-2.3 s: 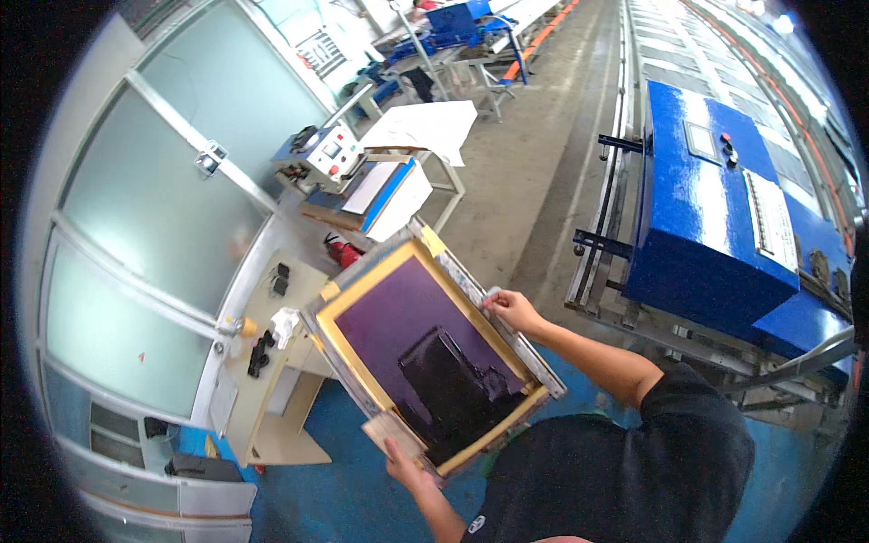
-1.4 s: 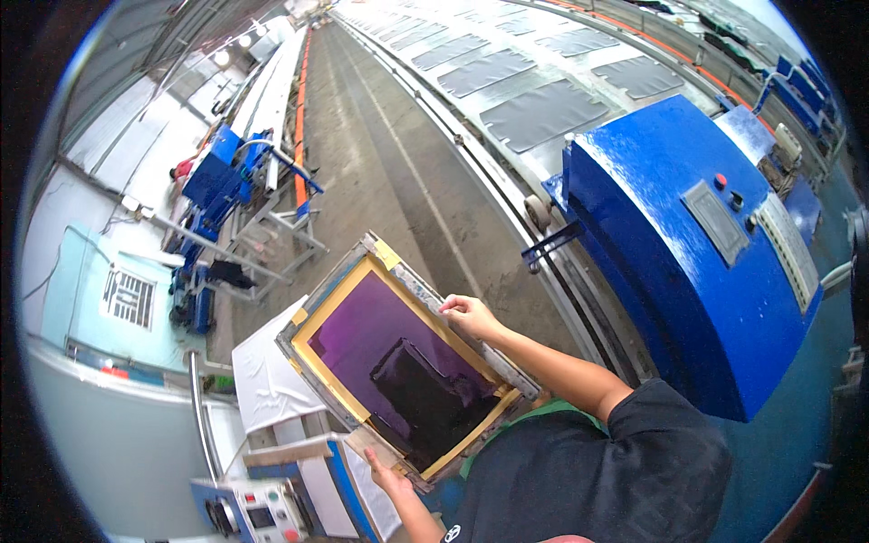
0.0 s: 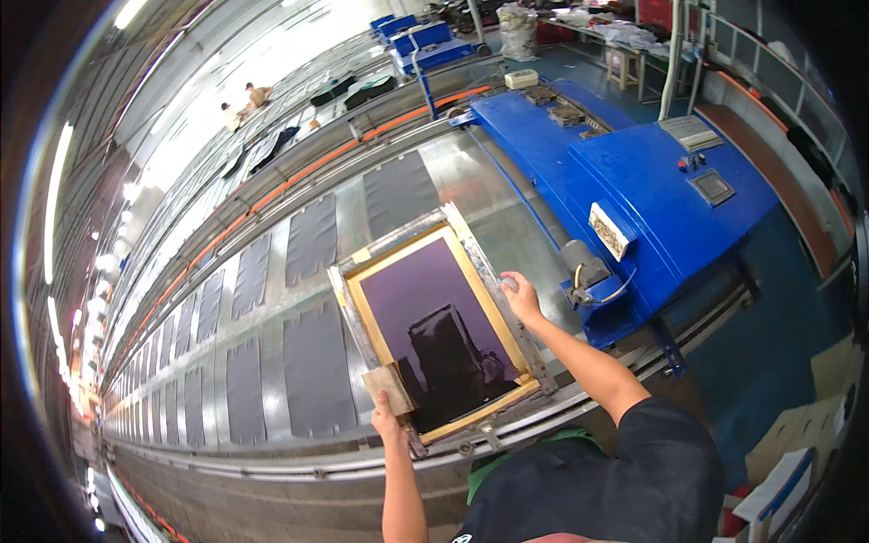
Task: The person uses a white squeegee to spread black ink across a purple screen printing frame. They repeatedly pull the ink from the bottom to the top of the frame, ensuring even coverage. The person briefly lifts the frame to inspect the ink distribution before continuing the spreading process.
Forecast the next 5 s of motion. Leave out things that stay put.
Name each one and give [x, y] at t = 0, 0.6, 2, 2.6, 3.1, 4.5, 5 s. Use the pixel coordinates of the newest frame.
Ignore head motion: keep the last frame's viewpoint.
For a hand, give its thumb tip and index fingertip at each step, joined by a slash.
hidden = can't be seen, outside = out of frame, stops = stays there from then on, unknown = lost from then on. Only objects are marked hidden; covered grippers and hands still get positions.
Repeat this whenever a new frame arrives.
purple screen printing frame: [437, 331] [455, 335] [447, 346] [448, 355] [447, 351] [438, 340] [438, 340]
white squeegee: [390, 390] [412, 386] [399, 413] [440, 398] [458, 394] [454, 358] [462, 388]
left hand: [379, 393]/[389, 394] [400, 387]/[412, 389] [408, 422]/[395, 422] [432, 411]/[427, 402] [443, 399]/[446, 393] [435, 373]/[440, 356] [450, 405]/[450, 388]
right hand: [500, 286]/[502, 276] [527, 295]/[528, 290] [507, 303]/[509, 293] [506, 308]/[511, 296] [506, 312]/[512, 296] [477, 362]/[466, 346] [515, 326]/[522, 314]

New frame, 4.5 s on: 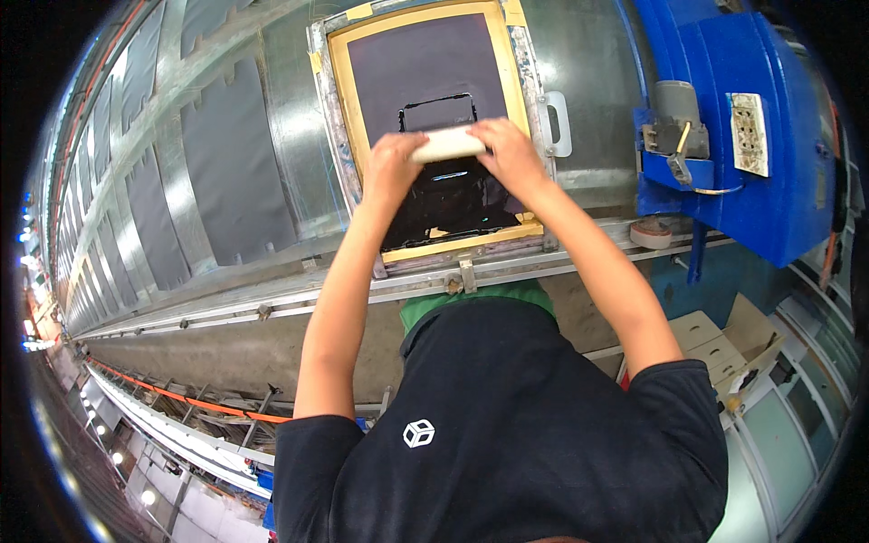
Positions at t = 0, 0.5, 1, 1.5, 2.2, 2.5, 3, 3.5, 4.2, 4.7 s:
purple screen printing frame: [432, 125] [432, 125] [424, 130] [270, 168] [243, 186] [253, 181] [250, 184] [250, 184] [250, 184] [241, 188]
white squeegee: [445, 144] [452, 190] [453, 231] [269, 183] [265, 257] [249, 204] [260, 217] [246, 177] [249, 190] [264, 243]
left hand: [412, 159]/[425, 136] [431, 212]/[436, 190] [423, 246]/[435, 223] [261, 205]/[255, 187] [256, 274]/[250, 257] [240, 223]/[236, 208] [249, 226]/[247, 214] [236, 191]/[236, 177] [240, 210]/[241, 193] [253, 259]/[251, 244]
right hand: [480, 156]/[470, 132] [548, 123]/[559, 109] [543, 71]/[539, 67] [364, 111]/[367, 107] [322, 129]/[326, 124] [316, 146]/[321, 131] [285, 222]/[270, 206] [269, 182]/[257, 167] [326, 153]/[340, 136] [309, 121]/[313, 115]

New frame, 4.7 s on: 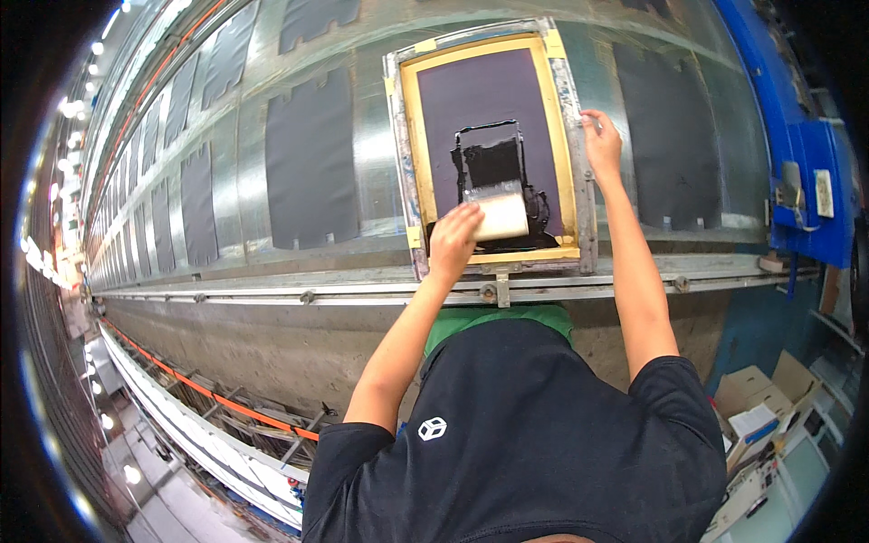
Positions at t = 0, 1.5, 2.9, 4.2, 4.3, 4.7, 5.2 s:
purple screen printing frame: [489, 149] [458, 139] [464, 142] [251, 183] stops
white squeegee: [494, 217] [476, 162] [462, 143] [252, 248] [247, 240] [243, 191] [248, 237]
left hand: [466, 233]/[480, 213] [449, 176]/[456, 156] [438, 161]/[446, 136] [244, 266]/[240, 250] [239, 256]/[236, 241] [234, 204]/[232, 188] [237, 245]/[238, 231]
right hand: [583, 118]/[581, 114] [510, 178]/[500, 153] [573, 123]/[574, 115] [297, 152]/[298, 146] [299, 154]/[301, 148] [283, 178]/[281, 157] [265, 247]/[256, 230]

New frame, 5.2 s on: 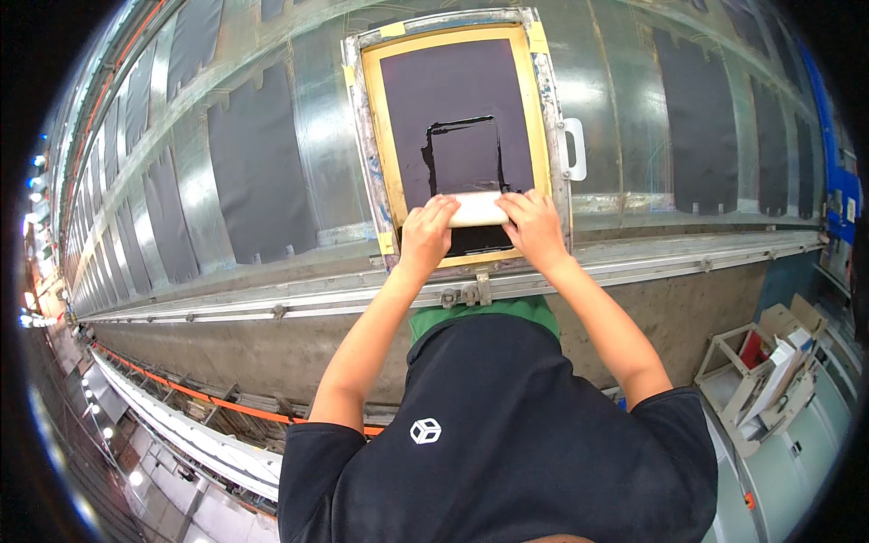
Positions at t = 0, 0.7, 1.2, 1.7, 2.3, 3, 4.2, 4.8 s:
white squeegee: [475, 209] [477, 215] [457, 146] [466, 205] [462, 200] [464, 143] [469, 248] [441, 223]
left hand: [441, 221]/[457, 201] [443, 227]/[456, 210] [434, 163]/[440, 140] [435, 229]/[448, 204] [431, 220]/[442, 199] [430, 160]/[443, 140] [440, 269]/[451, 246] [442, 244]/[429, 232]
right hand: [506, 222]/[498, 199] [507, 228]/[501, 207] [557, 120]/[561, 108] [568, 102]/[564, 100] [563, 117]/[559, 114] [497, 157]/[490, 137] [500, 255]/[488, 237] [551, 130]/[570, 109]

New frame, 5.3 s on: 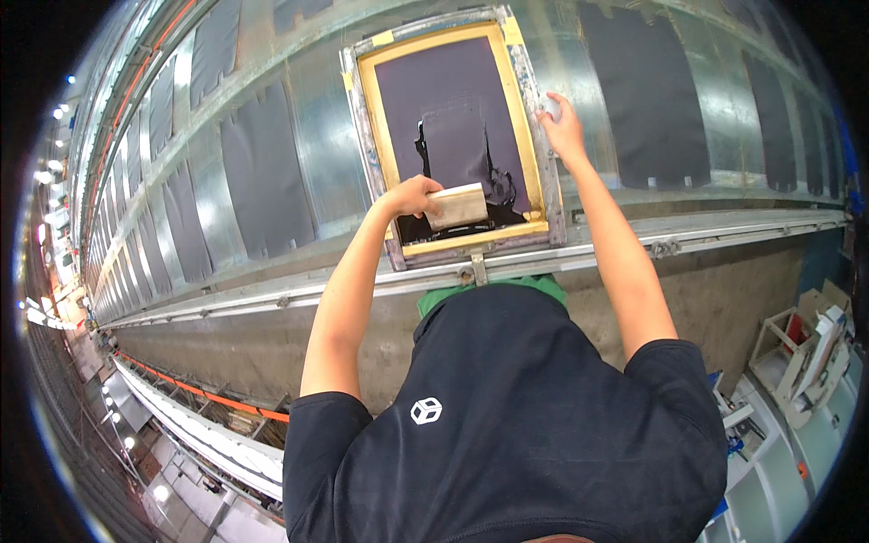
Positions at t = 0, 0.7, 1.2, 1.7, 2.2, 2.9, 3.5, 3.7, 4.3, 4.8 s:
purple screen printing frame: [451, 138] [451, 132] [311, 177] [282, 193] [275, 195] [275, 195] [275, 195] [294, 186] [226, 217] [200, 235]
white squeegee: [456, 206] [458, 188] [328, 243] [290, 242] [280, 192] [278, 188] [287, 221] [278, 193] [238, 253] [206, 260]
left hand: [439, 212]/[442, 200] [435, 212]/[446, 190] [319, 261]/[314, 245] [280, 258]/[278, 243] [271, 205]/[270, 191] [267, 202]/[267, 189] [276, 236]/[274, 221] [270, 207]/[268, 192] [233, 266]/[228, 253] [203, 270]/[198, 260]
right hand: [535, 110]/[548, 93] [545, 87]/[543, 81] [390, 120]/[392, 118] [347, 148]/[351, 144] [298, 197]/[287, 180] [296, 192]/[286, 180] [327, 199]/[334, 175] [349, 150]/[358, 137] [261, 171]/[269, 167] [226, 208]/[231, 204]

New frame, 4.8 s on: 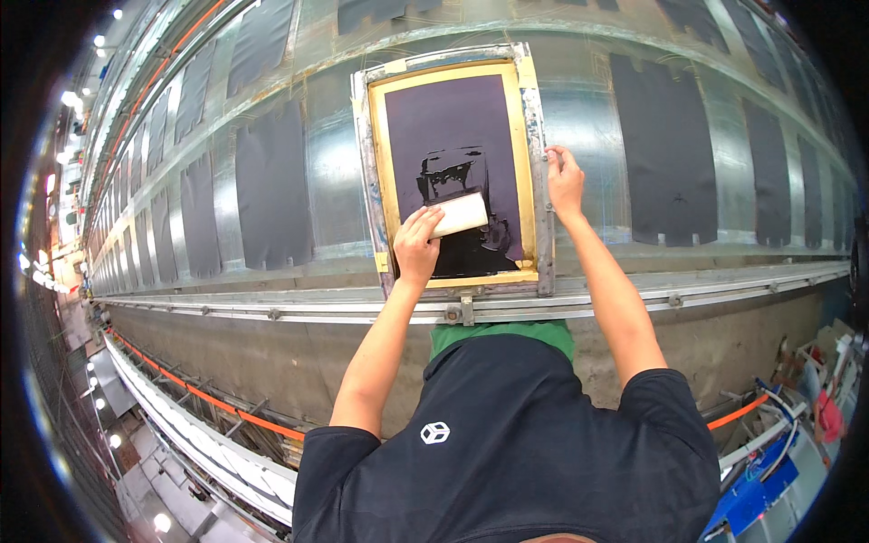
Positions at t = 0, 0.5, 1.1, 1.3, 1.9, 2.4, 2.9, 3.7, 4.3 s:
purple screen printing frame: [452, 171] [451, 174] [451, 174] [451, 174] [451, 174] [461, 174] [334, 188] [313, 197] [313, 197]
white squeegee: [456, 214] [457, 168] [467, 239] [463, 173] [462, 242] [462, 195] [342, 229] [313, 188] [320, 251]
left hand: [431, 232]/[441, 211] [431, 178]/[442, 162] [438, 250]/[450, 234] [435, 186]/[444, 169] [434, 252]/[446, 236] [436, 212]/[447, 193] [329, 248]/[326, 230] [298, 199]/[301, 185] [306, 259]/[310, 247]
right hand: [552, 151]/[550, 149] [504, 175]/[504, 152] [496, 256]/[487, 232] [490, 183]/[484, 165] [494, 258]/[503, 229] [554, 143]/[554, 137] [413, 151]/[416, 148] [336, 190]/[330, 168] [340, 262]/[330, 245]

